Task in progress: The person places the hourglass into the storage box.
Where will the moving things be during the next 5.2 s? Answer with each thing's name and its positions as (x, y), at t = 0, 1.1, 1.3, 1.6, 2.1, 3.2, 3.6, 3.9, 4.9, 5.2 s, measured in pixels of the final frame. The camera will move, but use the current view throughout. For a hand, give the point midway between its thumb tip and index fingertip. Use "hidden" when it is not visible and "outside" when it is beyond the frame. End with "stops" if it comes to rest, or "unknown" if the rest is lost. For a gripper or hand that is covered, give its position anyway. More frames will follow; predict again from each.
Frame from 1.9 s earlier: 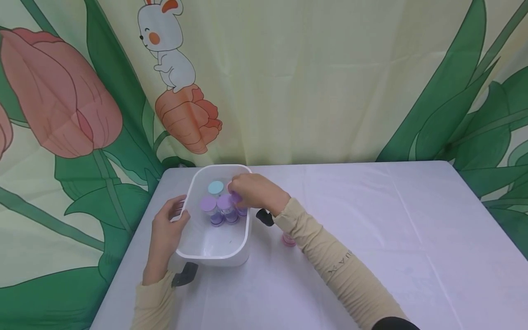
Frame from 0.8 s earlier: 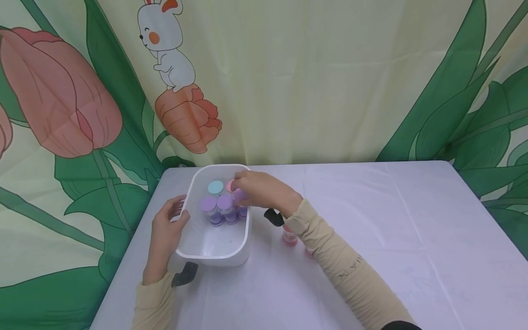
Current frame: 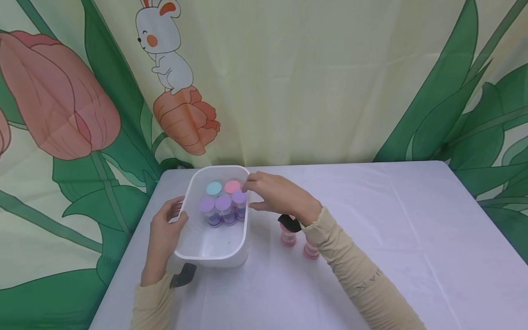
pink hourglass: (289, 234) (289, 234) (289, 234) (289, 234) (289, 234) (285, 227) (279, 220) (274, 217) (252, 207) (252, 203)
right hand: (250, 201) (271, 210) (275, 213) (280, 217) (282, 224) (285, 225) (279, 219) (276, 216) (252, 201) (249, 198)

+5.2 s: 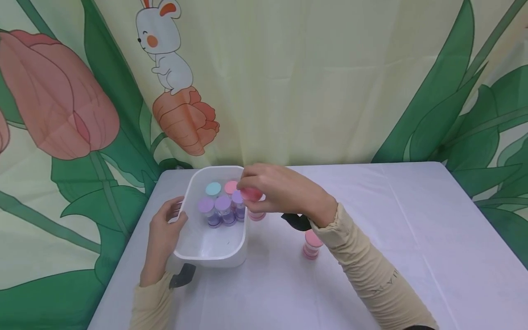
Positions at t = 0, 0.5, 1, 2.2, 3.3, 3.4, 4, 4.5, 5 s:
pink hourglass: (254, 203) (239, 202) (229, 203) (216, 208) (211, 219) (212, 219) (212, 222) stops
right hand: (249, 198) (233, 197) (222, 199) (207, 203) (204, 214) (206, 214) (205, 221) stops

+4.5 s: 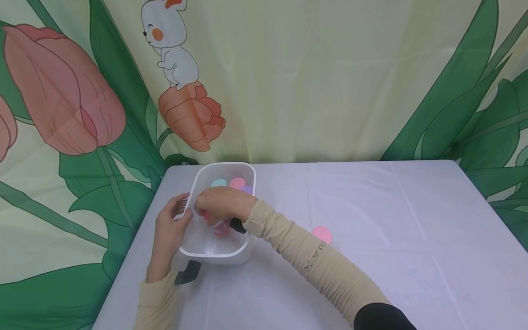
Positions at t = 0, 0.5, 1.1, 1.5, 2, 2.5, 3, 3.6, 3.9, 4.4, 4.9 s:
right hand: (208, 222) (210, 222) (214, 221) (214, 220) (219, 216) (233, 212) (250, 215) (282, 222) (295, 225) (310, 231) (319, 235)

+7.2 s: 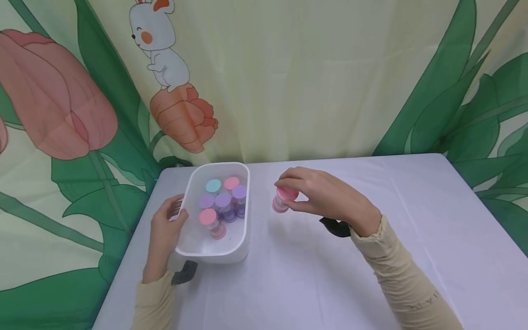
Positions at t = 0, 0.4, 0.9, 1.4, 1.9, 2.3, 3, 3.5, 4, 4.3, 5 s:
pink hourglass: (285, 198) (273, 192) (256, 190) (239, 192) (231, 201) (229, 208) (229, 213) (228, 217) stops
right hand: (286, 198) (274, 193) (257, 190) (236, 191) (227, 200) (224, 206) (226, 213) (226, 217) (227, 221) (226, 220) (226, 216)

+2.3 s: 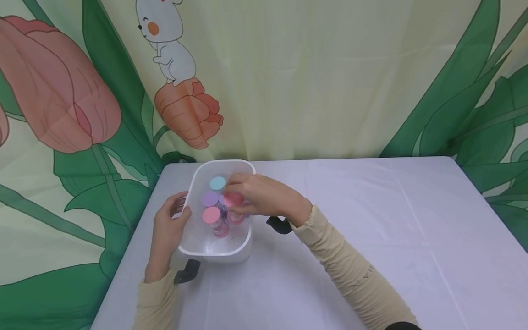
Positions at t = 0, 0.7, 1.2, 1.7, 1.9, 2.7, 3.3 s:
pink hourglass: (235, 208) (234, 213) (233, 217) stops
right hand: (230, 205) (231, 212) (231, 217) (232, 220) (231, 219) (231, 215) (245, 203)

